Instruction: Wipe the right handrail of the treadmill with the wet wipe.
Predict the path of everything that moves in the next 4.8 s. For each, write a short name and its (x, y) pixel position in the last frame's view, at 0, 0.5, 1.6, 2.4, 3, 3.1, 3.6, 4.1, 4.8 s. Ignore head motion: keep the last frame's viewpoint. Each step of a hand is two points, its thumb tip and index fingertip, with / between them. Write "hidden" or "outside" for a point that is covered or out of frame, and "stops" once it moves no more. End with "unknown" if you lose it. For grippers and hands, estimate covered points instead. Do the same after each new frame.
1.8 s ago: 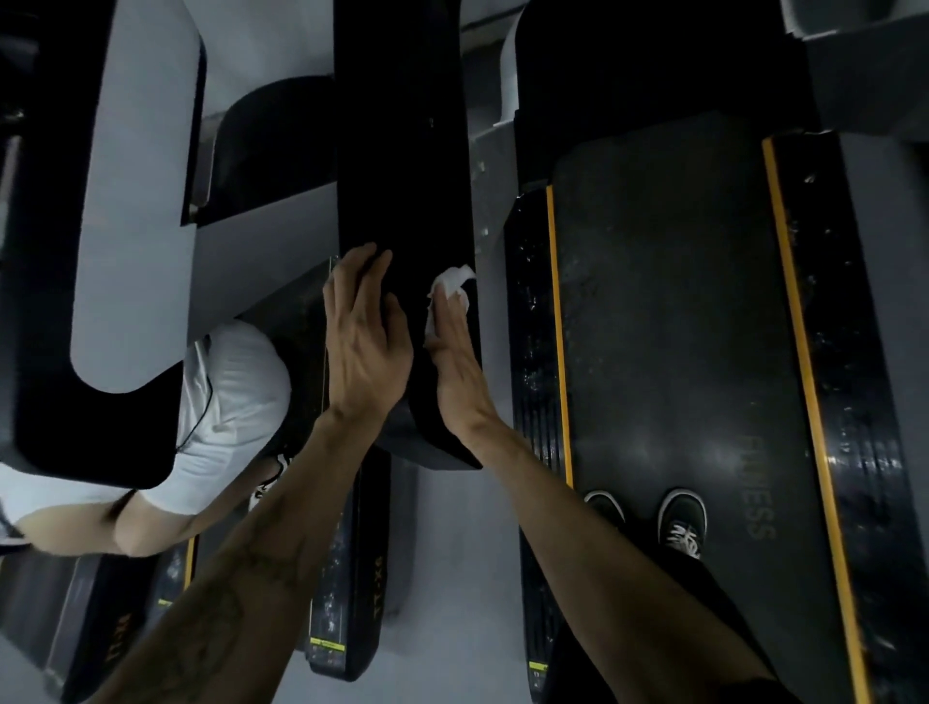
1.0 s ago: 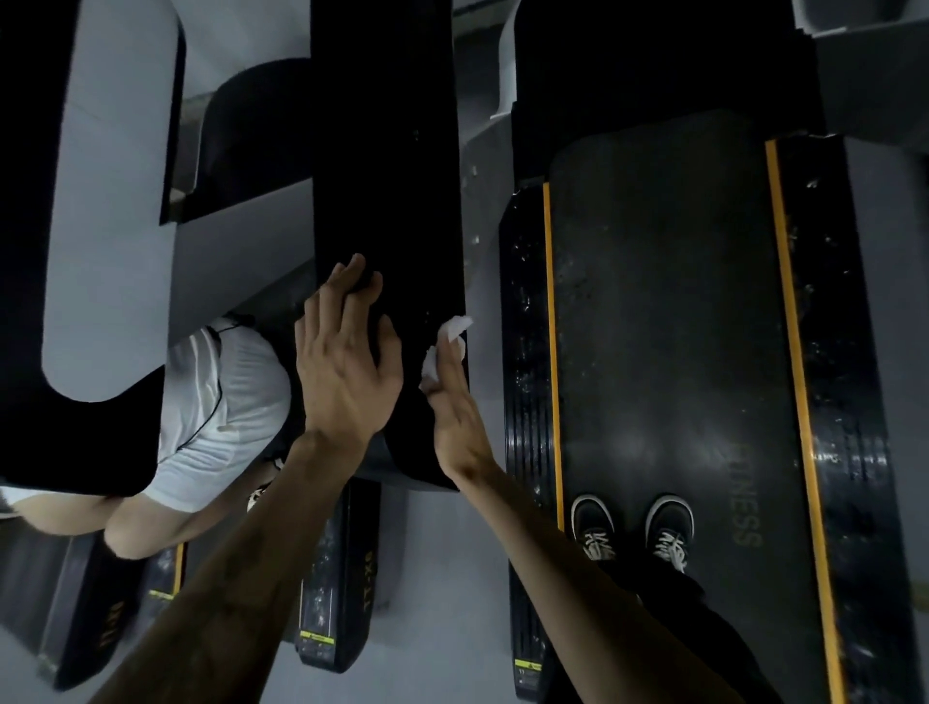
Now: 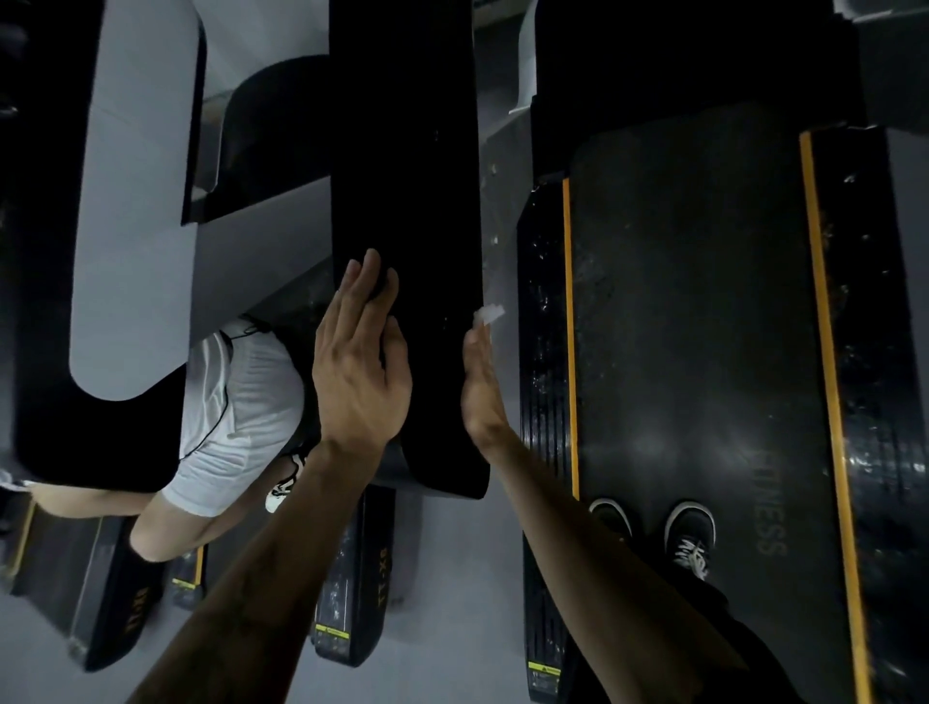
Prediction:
white wet wipe: (488, 315) (488, 307) (493, 292) (476, 285) (466, 273) (472, 287) (452, 271) (435, 250) (431, 281)
left hand: (384, 320)/(387, 272) (387, 321)/(388, 277) (393, 309)/(385, 269) (388, 298)/(383, 267) (388, 298)/(383, 268) (389, 298)/(384, 262) (387, 293)/(382, 240) (382, 290)/(381, 244) (378, 287)/(385, 247)
right hand: (469, 332)/(478, 315) (467, 327)/(475, 316) (463, 299)/(466, 299) (450, 311)/(463, 303) (442, 311)/(463, 268) (449, 324)/(469, 284) (433, 314)/(450, 266) (419, 300)/(431, 253) (426, 340)/(429, 284)

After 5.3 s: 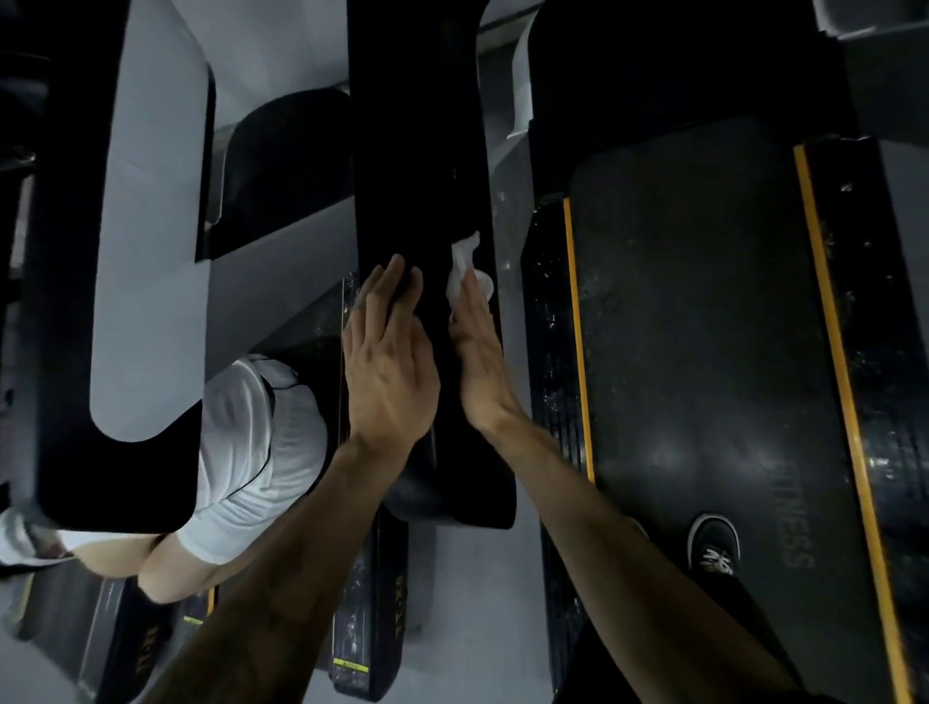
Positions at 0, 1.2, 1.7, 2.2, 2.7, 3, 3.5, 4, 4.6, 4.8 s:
white wet wipe: (467, 270) (483, 275) (492, 275) (490, 249) (487, 237) (495, 276) (503, 289) (504, 285) (504, 282) (503, 232)
left hand: (410, 320)/(410, 275) (422, 280)/(416, 239) (429, 269)/(407, 220) (433, 269)/(408, 219) (436, 266)/(412, 225) (436, 267)/(409, 228) (437, 265)/(412, 231) (432, 261)/(410, 232) (435, 253)/(408, 204) (436, 249)/(407, 195)
right hand: (462, 326)/(467, 269) (459, 313)/(482, 271) (466, 301)/(487, 268) (470, 268)/(487, 242) (469, 254)/(484, 229) (470, 303)/(488, 273) (484, 300)/(494, 291) (492, 293)/(491, 287) (487, 290)/(490, 287) (481, 229)/(489, 234)

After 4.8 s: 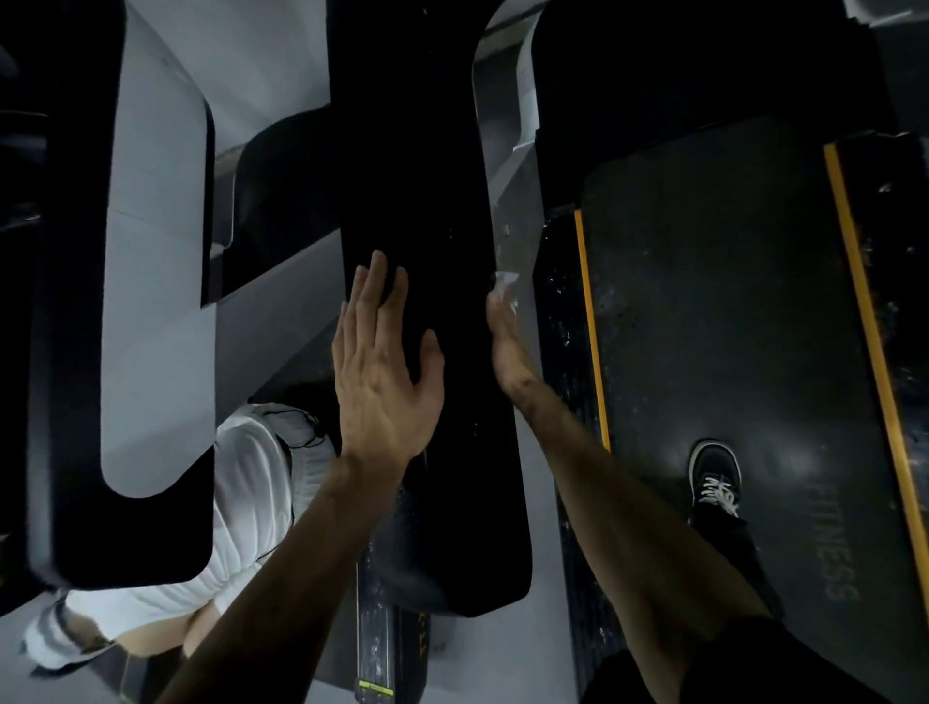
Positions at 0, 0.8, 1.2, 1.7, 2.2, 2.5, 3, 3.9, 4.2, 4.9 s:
white wet wipe: (505, 284) (474, 258) (473, 239) (474, 245) (464, 235) (433, 242) (458, 212) (467, 208) (486, 245) (487, 254)
left hand: (430, 329)/(396, 270) (423, 308)/(386, 259) (409, 296)/(389, 248) (394, 293)/(388, 251) (381, 295)/(384, 251) (376, 298)/(382, 252) (389, 296)/(385, 246) (400, 217)/(389, 175) stops
right hand: (480, 290)/(491, 282) (448, 298)/(471, 258) (442, 257)/(469, 229) (450, 263)/(470, 231) (438, 277)/(462, 230) (421, 308)/(429, 245) (439, 260)/(458, 212) (448, 247)/(465, 205) (461, 273)/(481, 244) (455, 277)/(481, 250)

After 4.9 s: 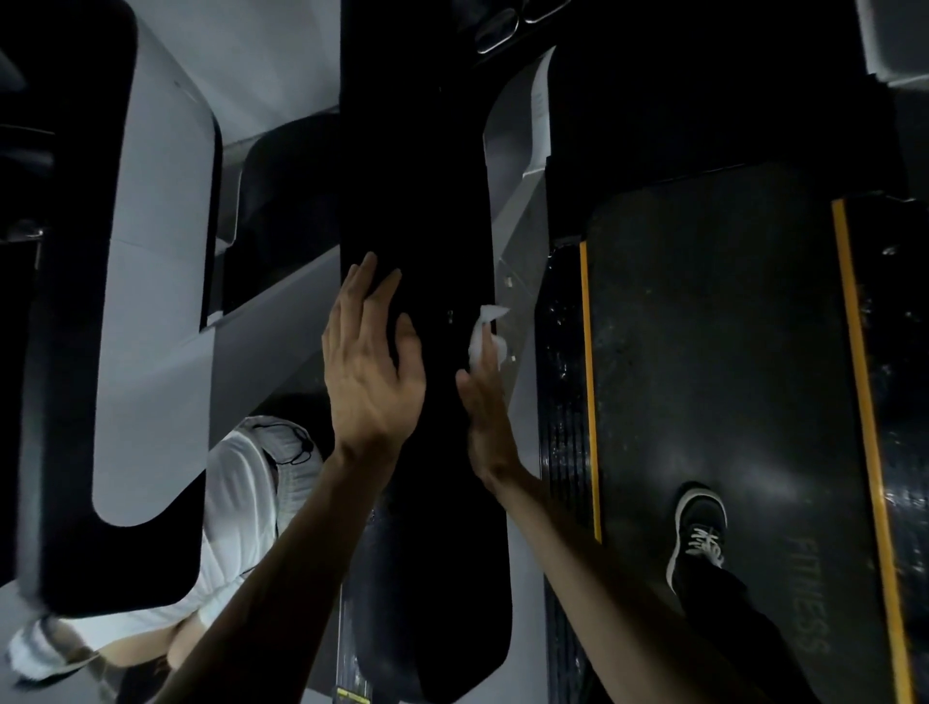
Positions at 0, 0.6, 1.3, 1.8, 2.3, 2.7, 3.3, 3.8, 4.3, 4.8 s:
white wet wipe: (486, 337) (494, 334) (487, 316) (492, 337) (501, 340) (501, 278) (491, 258) (492, 266) (485, 274) (467, 277)
left hand: (403, 319)/(392, 272) (405, 317)/(392, 273) (404, 319)/(392, 274) (408, 314)/(389, 268) (408, 326)/(391, 282) (412, 300)/(389, 259) (398, 289)/(389, 245) (398, 289)/(391, 249) (397, 289)/(392, 250) (395, 283)/(384, 228)
right hand: (453, 366)/(481, 326) (466, 357)/(485, 321) (455, 344)/(478, 307) (460, 364)/(481, 327) (480, 365)/(488, 341) (465, 270)/(480, 273) (462, 248)/(479, 245) (462, 265)/(483, 252) (456, 296)/(478, 272) (444, 319)/(461, 266)

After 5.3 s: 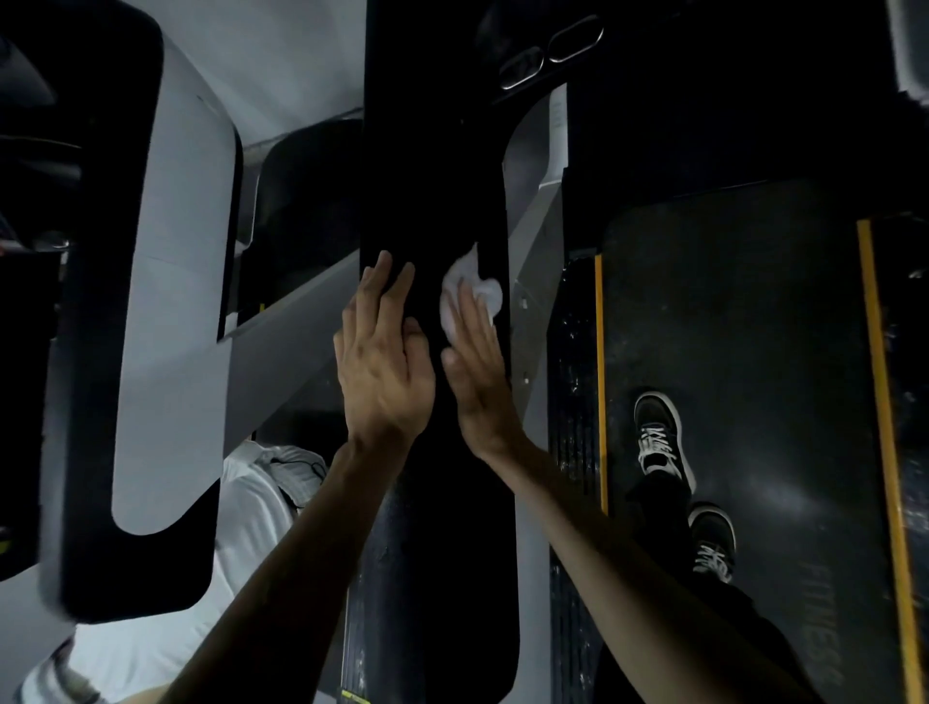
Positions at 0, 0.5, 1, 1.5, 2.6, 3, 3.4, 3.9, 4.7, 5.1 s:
white wet wipe: (469, 289) (456, 255) (456, 223) (460, 239) (487, 262) (501, 262) (494, 228) (494, 249) (510, 257) (505, 248)
left hand: (412, 322)/(405, 268) (406, 315)/(405, 268) (420, 303)/(407, 264) (411, 289)/(405, 271) (429, 273)/(415, 222) (431, 266)/(422, 214) (428, 264)/(421, 213) (429, 265)/(421, 214) (429, 265)/(424, 218) (436, 270)/(427, 233)
right hand: (447, 345)/(459, 292) (434, 311)/(444, 257) (437, 273)/(449, 215) (443, 284)/(443, 236) (458, 296)/(480, 250) (478, 282)/(497, 247) (476, 259)/(492, 222) (471, 278)/(489, 239) (489, 273)/(501, 246) (481, 261)/(497, 233)

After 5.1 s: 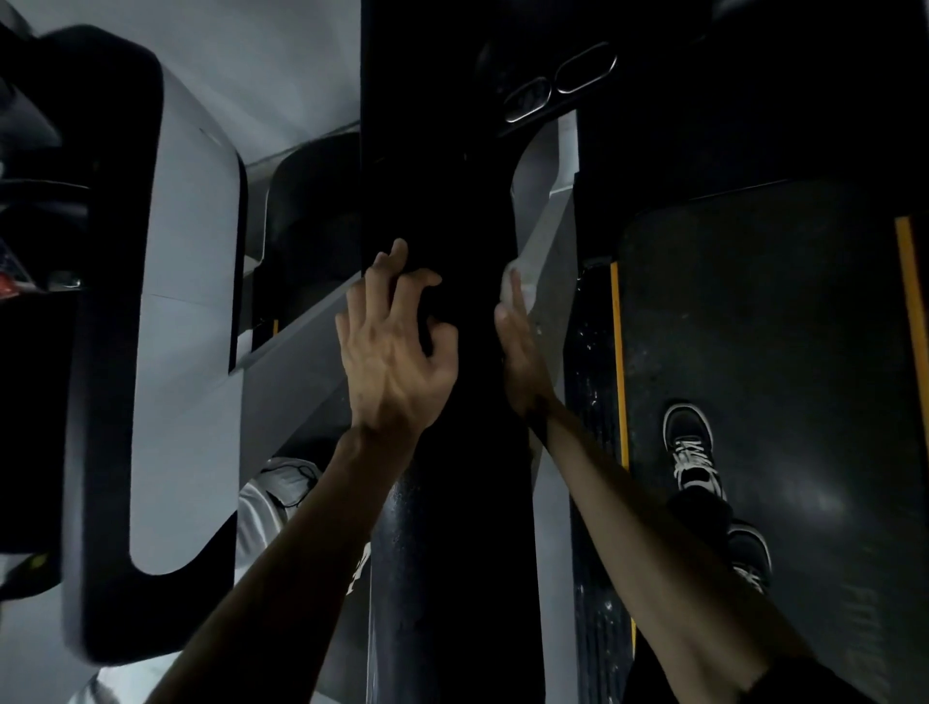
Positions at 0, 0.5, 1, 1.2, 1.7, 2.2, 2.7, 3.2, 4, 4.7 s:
white wet wipe: (515, 287) (527, 294) (514, 286) (520, 256) (507, 268) (498, 264) (482, 248) (448, 154) (511, 238) (516, 235)
left hand: (442, 325)/(431, 283) (442, 317)/(424, 273) (434, 295)/(409, 247) (432, 290)/(412, 250) (428, 286)/(415, 251) (414, 271)/(418, 246) (410, 266)/(407, 240) (417, 254)/(405, 215) (435, 253)/(412, 207) (431, 249)/(412, 208)
right hand: (491, 304)/(506, 269) (502, 303)/(515, 282) (492, 316)/(502, 280) (494, 265)/(513, 246) (483, 297)/(503, 261) (476, 304)/(491, 257) (464, 291)/(469, 245) (426, 207)/(434, 161) (492, 258)/(505, 222) (499, 253)/(507, 225)

